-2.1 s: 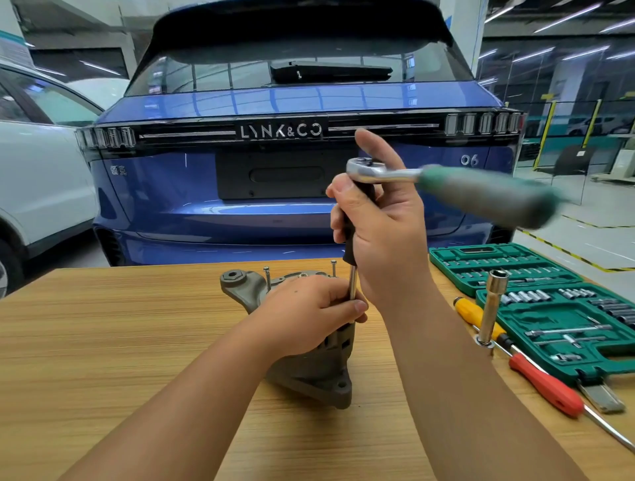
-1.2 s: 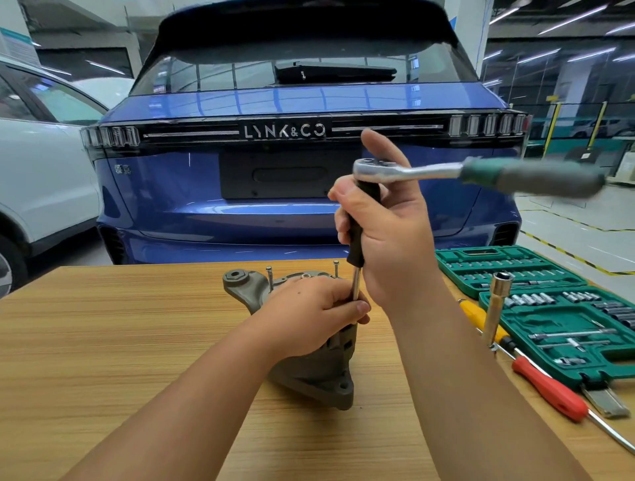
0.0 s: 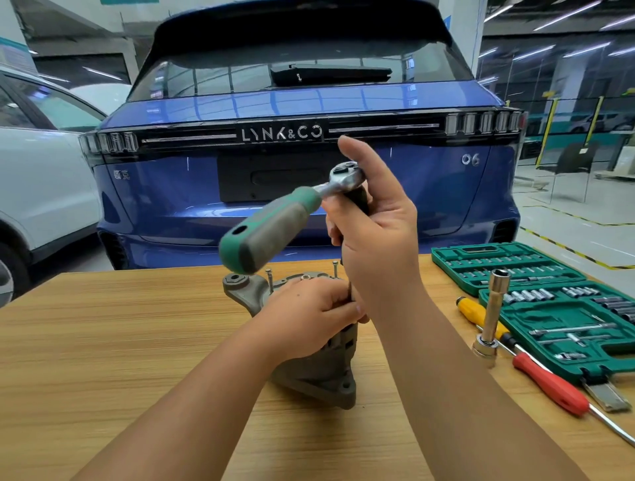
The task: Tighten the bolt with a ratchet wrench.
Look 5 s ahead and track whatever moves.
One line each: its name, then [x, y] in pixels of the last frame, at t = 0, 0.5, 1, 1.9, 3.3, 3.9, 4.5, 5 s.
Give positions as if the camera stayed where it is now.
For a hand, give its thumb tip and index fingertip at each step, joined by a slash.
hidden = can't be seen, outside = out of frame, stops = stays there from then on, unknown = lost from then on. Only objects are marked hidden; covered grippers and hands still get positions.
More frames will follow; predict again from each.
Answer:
green-handled ratchet wrench with black extension driver: [310, 197] [307, 201] [369, 193] [447, 156] [368, 200] [436, 151] [309, 215] [373, 155]
left hand: [364, 299]/[368, 312] [365, 299]/[370, 308] [364, 299]/[370, 309] [365, 300]/[371, 310] [365, 300]/[367, 311] [366, 300]/[372, 308] [359, 307]/[366, 310] [359, 312]/[363, 321]
right hand: [327, 194]/[336, 141] [338, 169]/[339, 150] [321, 192]/[326, 142] [340, 184]/[353, 147] [367, 182]/[334, 146] [340, 184]/[349, 154] [331, 176]/[316, 147] [332, 185]/[335, 176]

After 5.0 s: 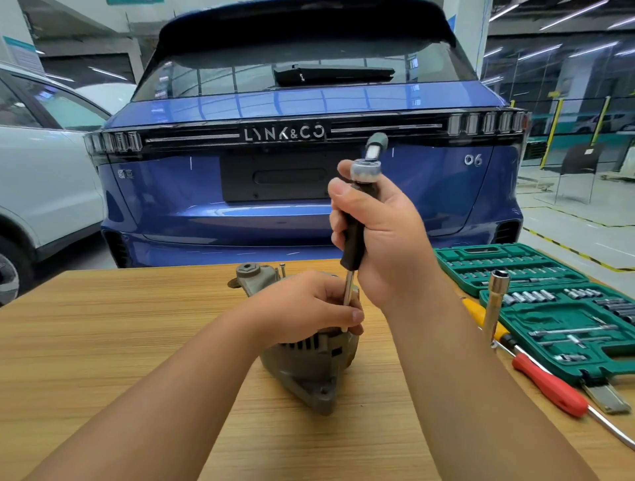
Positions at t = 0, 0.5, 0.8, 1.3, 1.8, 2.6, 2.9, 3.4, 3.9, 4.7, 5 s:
green-handled ratchet wrench with black extension driver: [373, 156] [392, 155] [415, 173] [320, 180] [350, 182] [424, 150] [342, 187] [392, 164] [367, 191] [348, 181] [372, 185]
left hand: [359, 311]/[363, 320] [350, 320]/[359, 324] [350, 317]/[358, 319] [353, 317]/[362, 318] [354, 317]/[363, 322] [358, 318]/[367, 321] [358, 316]/[365, 320] [362, 315]/[368, 322] [360, 309]/[366, 316] [366, 291]/[365, 319] [362, 297]/[363, 319]
right hand: [332, 185]/[335, 176] [324, 199]/[334, 174] [321, 197]/[332, 151] [339, 159]/[336, 161] [324, 190]/[325, 144] [312, 190]/[321, 147] [340, 195]/[328, 144] [343, 172]/[347, 187] [358, 173]/[330, 143] [326, 188]/[325, 144] [365, 160]/[335, 139]

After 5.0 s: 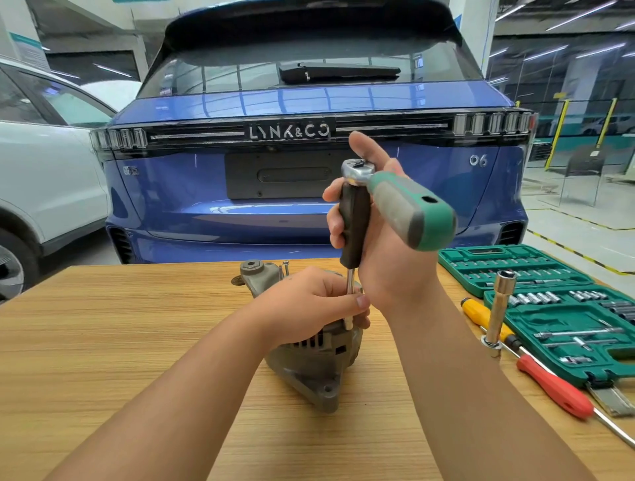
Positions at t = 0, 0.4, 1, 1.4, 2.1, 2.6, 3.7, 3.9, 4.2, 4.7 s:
green-handled ratchet wrench with black extension driver: [379, 183] [362, 152] [374, 183] [383, 158] [423, 185] [447, 161] [441, 160] [418, 174] [423, 183] [403, 161]
left hand: [366, 296]/[367, 318] [370, 303]/[373, 318] [366, 302]/[368, 322] [370, 303]/[372, 319] [366, 306]/[368, 322] stops
right hand: [373, 159]/[343, 137] [353, 165]/[355, 184] [369, 172]/[346, 141] [340, 175]/[337, 183] [383, 170]/[333, 146] [339, 188]/[350, 151] [333, 194]/[347, 155] [332, 193]/[340, 148] [388, 164]/[326, 152] [349, 176]/[349, 178]

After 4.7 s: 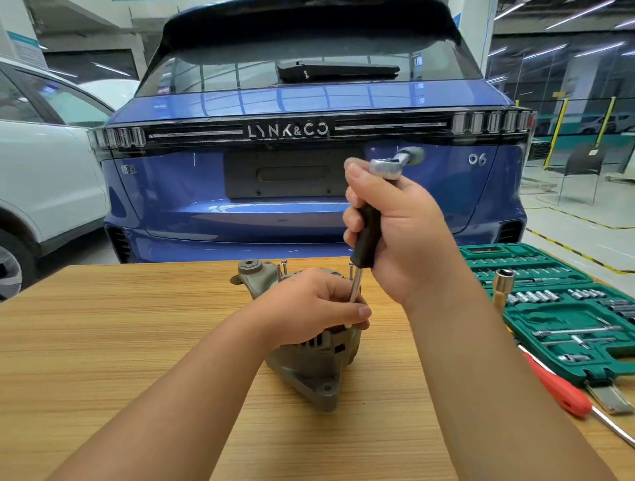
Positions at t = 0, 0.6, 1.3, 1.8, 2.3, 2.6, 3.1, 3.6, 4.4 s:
green-handled ratchet wrench with black extension driver: [402, 159] [396, 186] [394, 183] [333, 186] [410, 187] [405, 186] [370, 152] [378, 183] [430, 152]
right hand: [347, 173]/[347, 176] [381, 164]/[339, 142] [330, 186]/[339, 143] [355, 160]/[342, 155] [332, 181]/[338, 136] [368, 179]/[331, 130] [357, 163]/[358, 183] [338, 190]/[342, 137] [331, 188]/[343, 155]

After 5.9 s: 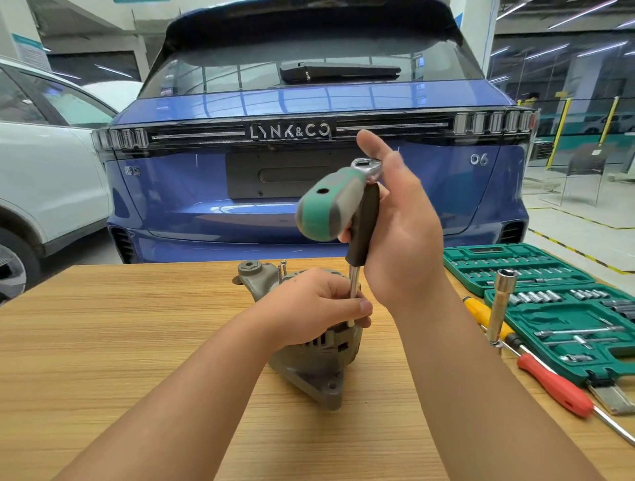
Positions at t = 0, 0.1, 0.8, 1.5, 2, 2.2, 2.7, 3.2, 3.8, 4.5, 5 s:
green-handled ratchet wrench with black extension driver: [351, 178] [331, 177] [379, 182] [384, 184] [322, 178] [406, 162] [381, 179] [430, 166] [392, 185] [445, 155] [402, 184]
right hand: [381, 158]/[348, 136] [355, 158]/[353, 146] [361, 171]/[346, 138] [338, 186]/[353, 145] [352, 157]/[349, 153] [355, 169]/[356, 177] [382, 180]/[355, 139] [360, 168]/[360, 175] [378, 159]/[349, 139] [341, 181]/[358, 153] [373, 156]/[345, 142]

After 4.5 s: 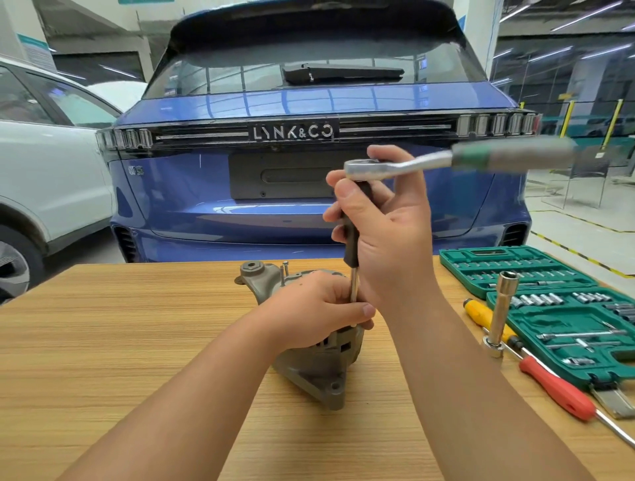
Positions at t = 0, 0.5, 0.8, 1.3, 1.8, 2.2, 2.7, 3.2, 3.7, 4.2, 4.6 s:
green-handled ratchet wrench with black extension driver: [449, 158] [406, 186] [411, 159] [398, 189] [400, 163] [367, 180] [355, 182] [452, 185] [302, 191] [446, 166] [369, 179]
left hand: [374, 305]/[377, 318] [373, 305]/[373, 320] [374, 306]/[374, 322] [372, 306]/[374, 321] [374, 305]/[376, 318] [373, 304]/[377, 312] [371, 303]/[369, 311] [360, 313]/[367, 315] [350, 321]/[362, 318] [366, 310]/[369, 313] [359, 319]/[361, 311]
right hand: [345, 182]/[362, 154] [376, 157]/[349, 143] [358, 175]/[356, 169] [370, 182]/[348, 143] [362, 172]/[364, 178] [346, 193]/[348, 150] [370, 158]/[354, 172] [329, 195]/[344, 155] [328, 173]/[321, 147] [347, 185]/[361, 154] [373, 187]/[339, 150]

